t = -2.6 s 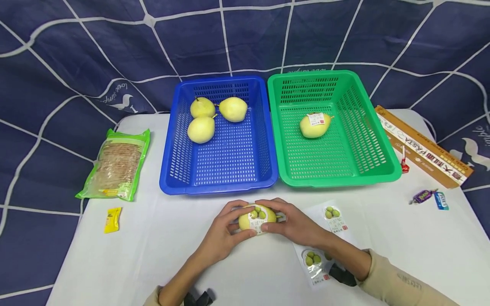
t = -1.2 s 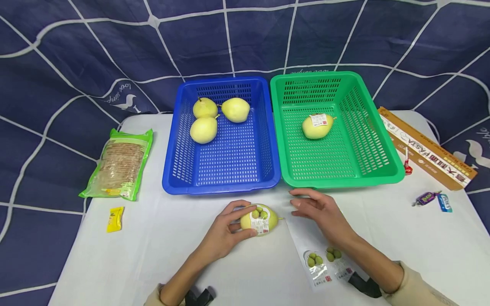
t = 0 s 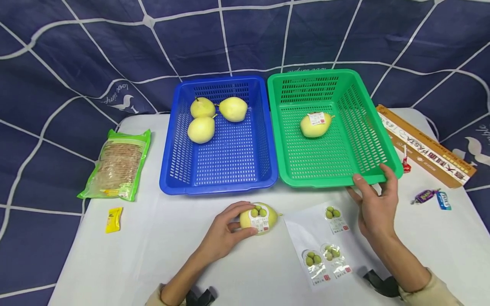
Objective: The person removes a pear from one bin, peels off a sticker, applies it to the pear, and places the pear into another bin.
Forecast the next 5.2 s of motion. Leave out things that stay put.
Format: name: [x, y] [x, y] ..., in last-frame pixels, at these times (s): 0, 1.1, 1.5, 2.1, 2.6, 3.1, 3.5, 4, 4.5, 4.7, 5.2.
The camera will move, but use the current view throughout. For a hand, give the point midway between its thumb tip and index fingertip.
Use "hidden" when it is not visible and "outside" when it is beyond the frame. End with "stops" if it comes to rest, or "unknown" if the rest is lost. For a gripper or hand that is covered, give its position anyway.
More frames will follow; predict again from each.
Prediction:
yellow pear with sticker: [259, 218] [331, 135] [339, 134] [326, 134] [321, 131] [315, 129] stops
yellow pear with sticker: [315, 124] hidden hidden [307, 109] [297, 106] stops
left hand: [254, 223] [338, 124] [339, 121] [329, 125] [322, 122] [322, 113] [284, 98] [203, 145] [169, 187] [170, 190] [175, 193]

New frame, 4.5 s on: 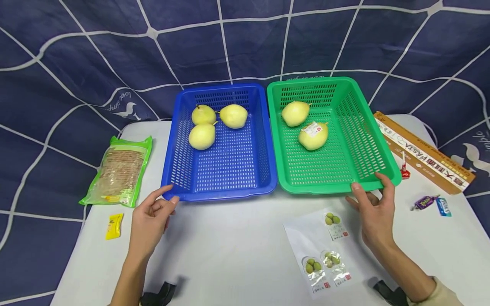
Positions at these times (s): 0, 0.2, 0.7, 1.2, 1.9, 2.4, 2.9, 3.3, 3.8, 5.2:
large yellow pear: [202, 136] [202, 136] [202, 136] [202, 136] [202, 136] [200, 136] [203, 139] [203, 145] [202, 146] [261, 236]
left hand: [170, 193] [170, 195] [176, 199] stops
right hand: [366, 179] [366, 179] [367, 180] [354, 188] [242, 149] [189, 138] [193, 138] [193, 143] [193, 143] [264, 243]

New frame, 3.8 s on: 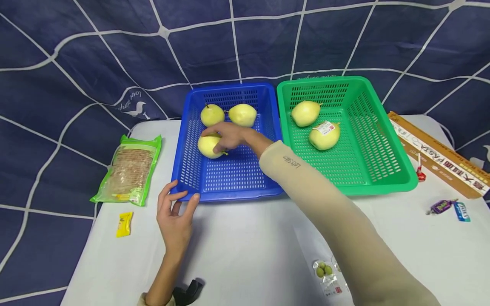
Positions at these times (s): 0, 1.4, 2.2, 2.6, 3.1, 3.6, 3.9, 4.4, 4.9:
large yellow pear: [211, 145] [271, 238] [276, 234] stops
left hand: [188, 198] [187, 198] [179, 198] [232, 218] [268, 231] stops
right hand: [202, 143] [274, 246] [280, 236] [281, 234] [286, 234] [329, 224] [340, 222] [343, 229] [348, 228]

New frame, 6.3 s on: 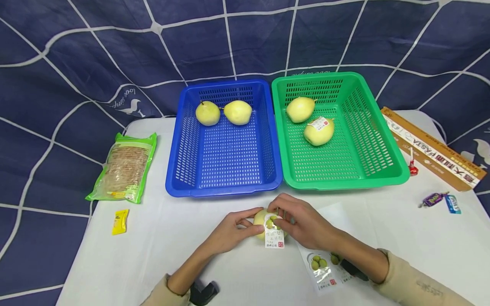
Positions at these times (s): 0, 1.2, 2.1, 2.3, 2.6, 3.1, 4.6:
left hand: [261, 221] [266, 227] [269, 230] [271, 234] [270, 234] [269, 230] [266, 226]

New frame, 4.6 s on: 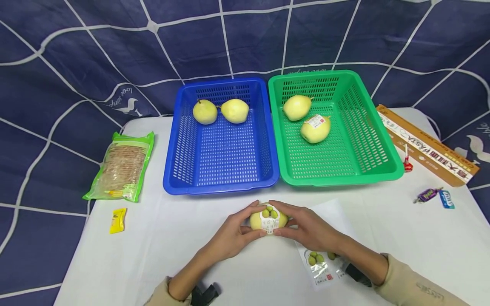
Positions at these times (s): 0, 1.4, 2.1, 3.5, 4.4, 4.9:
large yellow pear: [269, 220] [269, 219] [287, 201] [346, 130] [339, 137] [338, 141]
white pear-picture sticker: [269, 220] [269, 219] [285, 201] [353, 123] [348, 131] [347, 134]
left hand: [264, 223] [262, 227] [277, 205] [353, 120] [348, 127] [344, 132]
right hand: [268, 219] [377, 169] [374, 171] [375, 173] stops

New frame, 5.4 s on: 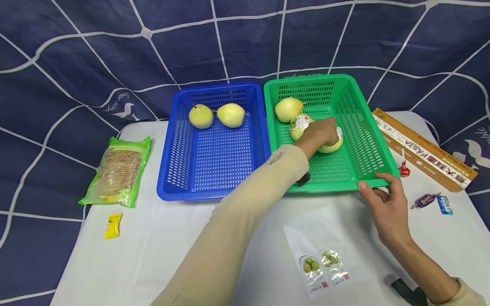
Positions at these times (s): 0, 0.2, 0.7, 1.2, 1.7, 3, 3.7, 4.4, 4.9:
large yellow pear: [329, 143] [327, 142] [335, 166] stops
white pear-picture sticker: [341, 149] [341, 154] [340, 171] [340, 171] hidden hidden hidden hidden hidden
right hand: [368, 180] [369, 181] [369, 180] [369, 180] [369, 181] [360, 186] [234, 121] [213, 114] [218, 120]

